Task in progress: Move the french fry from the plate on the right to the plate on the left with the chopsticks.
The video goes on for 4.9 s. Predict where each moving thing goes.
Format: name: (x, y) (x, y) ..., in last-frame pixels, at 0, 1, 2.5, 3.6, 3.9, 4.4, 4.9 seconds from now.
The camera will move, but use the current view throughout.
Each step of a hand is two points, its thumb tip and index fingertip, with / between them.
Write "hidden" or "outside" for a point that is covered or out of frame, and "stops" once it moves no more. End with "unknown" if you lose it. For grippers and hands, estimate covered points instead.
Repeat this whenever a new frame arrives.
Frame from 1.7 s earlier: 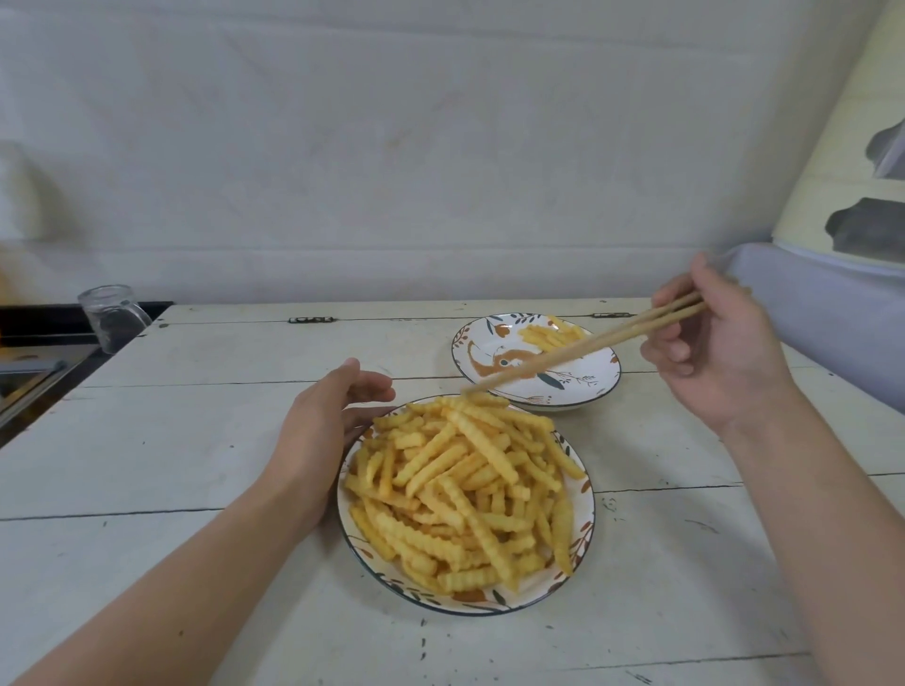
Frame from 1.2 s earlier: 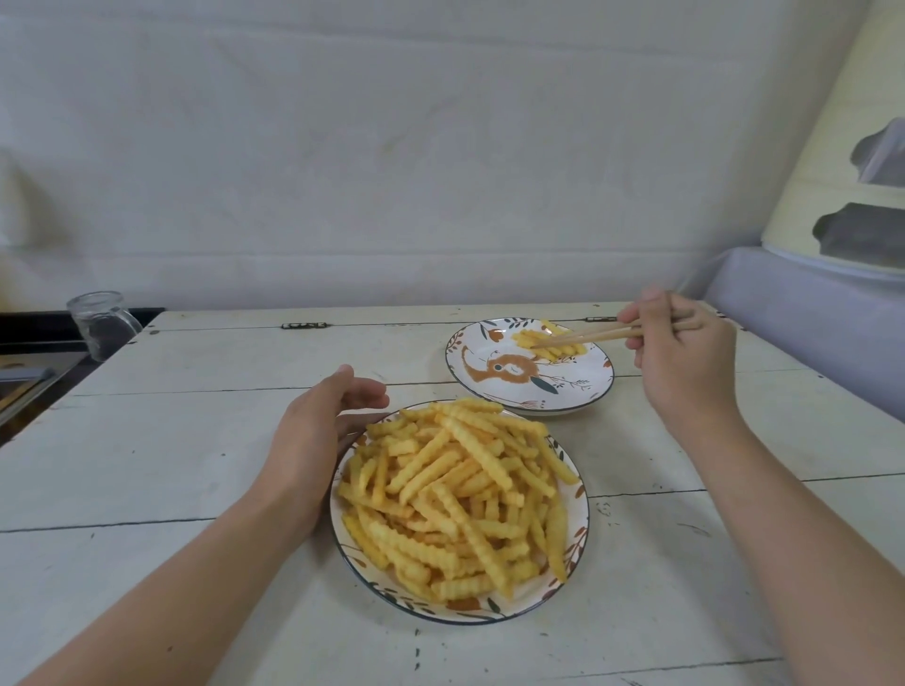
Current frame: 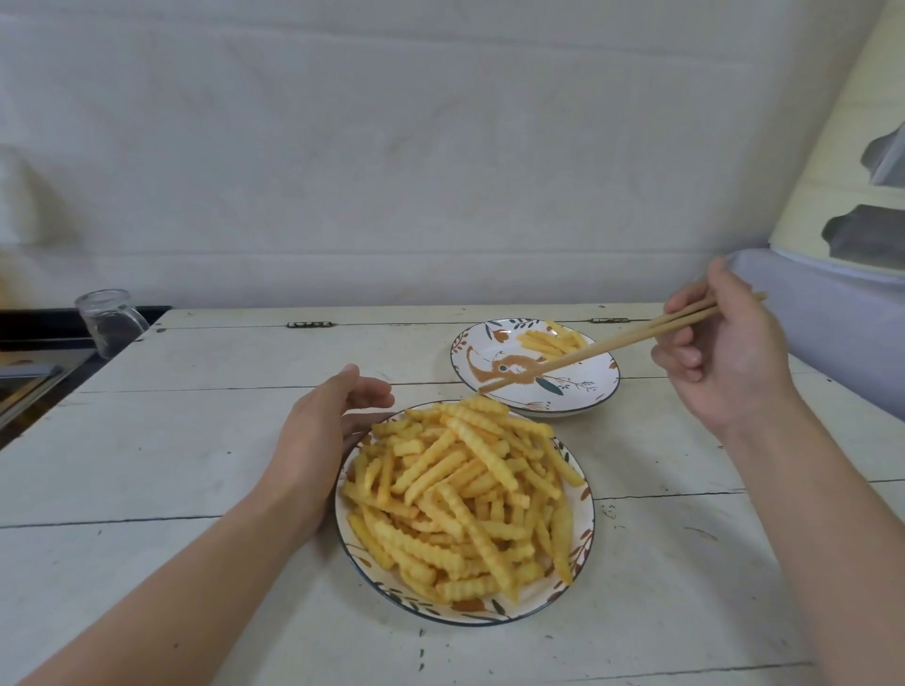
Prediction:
wooden chopsticks: (622, 341) (645, 336) (726, 290) (640, 329) (654, 336) (646, 337) (646, 336)
left hand: (351, 370)/(388, 398) (351, 369)/(390, 399) (350, 370)/(389, 397) (347, 367)/(392, 384) (337, 366)/(380, 381) (326, 360)/(372, 370) (322, 363)/(369, 374)
right hand: (712, 260)/(683, 306) (690, 280)/(653, 320) (805, 205)/(742, 269) (685, 282)/(645, 318) (700, 279)/(661, 318) (673, 290)/(647, 324) (706, 279)/(662, 317)

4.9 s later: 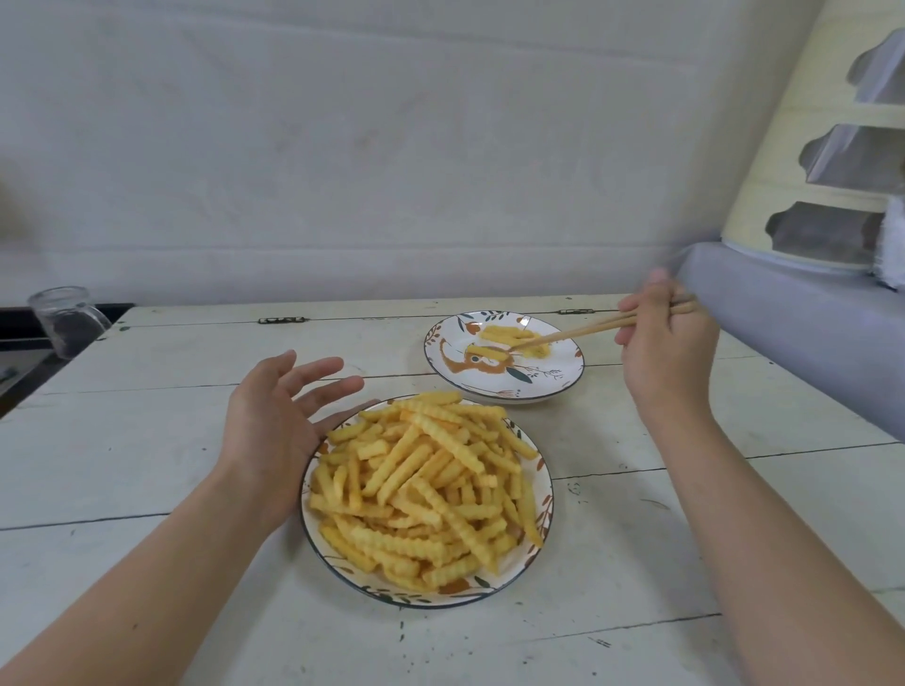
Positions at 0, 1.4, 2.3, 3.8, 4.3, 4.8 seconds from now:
wooden chopsticks: (605, 325) (663, 321) (551, 336) (588, 332) (591, 333) (643, 327)
crinkle-cut french fry: (488, 352) (517, 401) (481, 411) stops
left hand: (297, 357)/(344, 367) (324, 364)/(366, 376) stops
right hand: (657, 271)/(620, 307) (785, 206)/(723, 277) (583, 286)/(557, 327) (614, 289)/(585, 320) (628, 287)/(597, 321) (763, 268)/(695, 311)

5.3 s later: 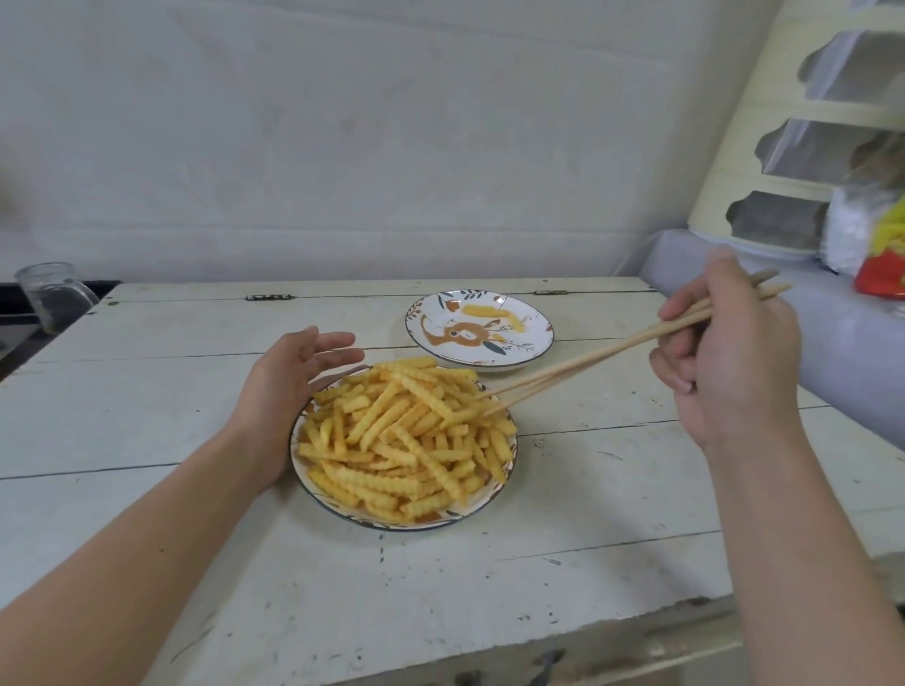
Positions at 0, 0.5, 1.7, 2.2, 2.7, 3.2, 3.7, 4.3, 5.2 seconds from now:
wooden chopsticks: (633, 341) (582, 304) (595, 307) (607, 299) (596, 332) (555, 310) (558, 311) (573, 329) (555, 308)
crinkle-cut french fry: (515, 324) (515, 324) (514, 318) (487, 315) (481, 388) hidden hidden hidden hidden
long crinkle-cut french fry: (484, 311) (484, 311) (484, 311) (484, 311) (484, 311) (484, 311) (488, 317) (469, 381) (464, 400)
right hand: (720, 256)/(682, 311) (642, 260)/(602, 294) (640, 270)/(609, 299) (690, 254)/(650, 284) (661, 260)/(651, 292) (586, 277)/(560, 301) (595, 277)/(567, 302) (655, 250)/(629, 291) (599, 275)/(570, 298)

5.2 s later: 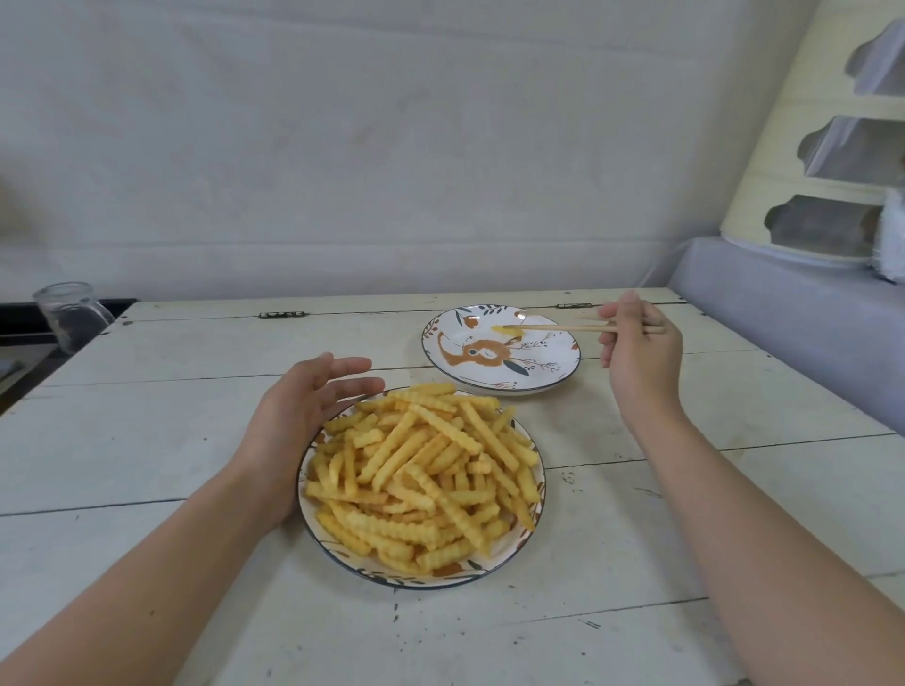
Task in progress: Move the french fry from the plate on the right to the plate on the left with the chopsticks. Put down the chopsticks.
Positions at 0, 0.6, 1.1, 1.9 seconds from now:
wooden chopsticks: (583, 327) (592, 330) (621, 352) (622, 459)
short french fry: (506, 331) (508, 339) (460, 382) hidden
right hand: (631, 292)/(598, 316) (641, 285)/(604, 320) (723, 287)/(682, 326) (650, 488)/(625, 475)

